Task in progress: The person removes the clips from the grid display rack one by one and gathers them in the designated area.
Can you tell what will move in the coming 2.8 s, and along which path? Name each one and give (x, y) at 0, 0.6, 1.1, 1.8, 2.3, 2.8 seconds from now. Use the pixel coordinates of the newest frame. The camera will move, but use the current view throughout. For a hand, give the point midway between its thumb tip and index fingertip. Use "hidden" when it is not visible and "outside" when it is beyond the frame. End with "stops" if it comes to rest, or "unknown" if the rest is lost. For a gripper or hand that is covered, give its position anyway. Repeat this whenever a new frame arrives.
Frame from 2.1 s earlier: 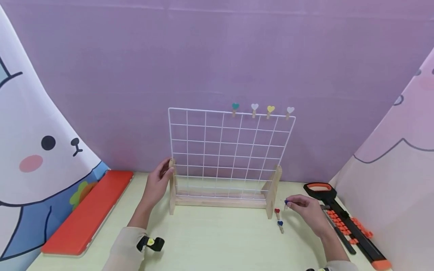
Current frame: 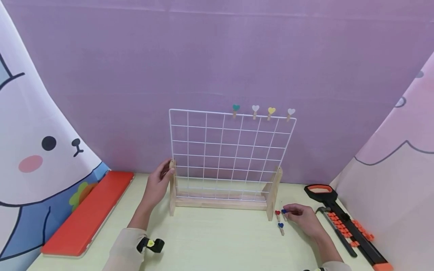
right hand: (283, 212) (287, 207) (296, 179) (303, 141) (305, 122) (299, 105)

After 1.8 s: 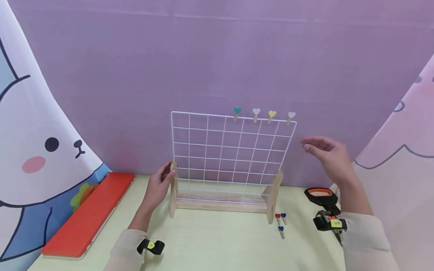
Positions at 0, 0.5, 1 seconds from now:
right hand: (303, 144) (305, 125) (299, 108)

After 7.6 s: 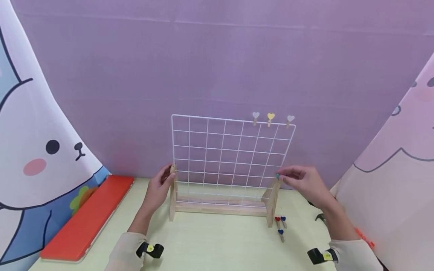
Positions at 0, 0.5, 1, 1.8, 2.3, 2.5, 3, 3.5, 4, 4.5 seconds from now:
teal heart clip: (277, 178) (286, 195) (289, 217) (290, 231) stops
right hand: (277, 177) (285, 194) (287, 215) (287, 231) (286, 231) (286, 232) (286, 232) (291, 223) (299, 184) (304, 155)

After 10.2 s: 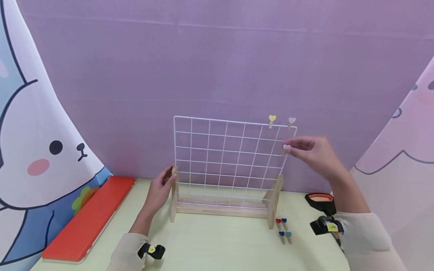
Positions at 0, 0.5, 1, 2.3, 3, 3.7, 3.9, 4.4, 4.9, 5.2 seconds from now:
white heart clip: (286, 150) (290, 177) (294, 202) (292, 222) stops
right hand: (283, 148) (287, 176) (290, 200) (289, 222) (289, 221) (292, 216) (296, 206) (306, 177) (314, 147) (319, 133)

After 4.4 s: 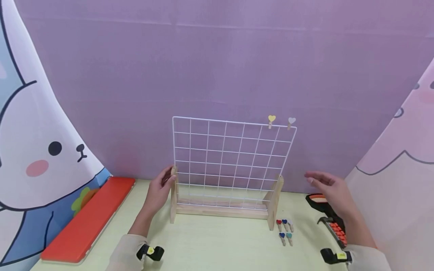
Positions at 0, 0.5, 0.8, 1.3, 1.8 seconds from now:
right hand: (306, 178) (315, 147) (319, 134) (318, 117) (308, 105)

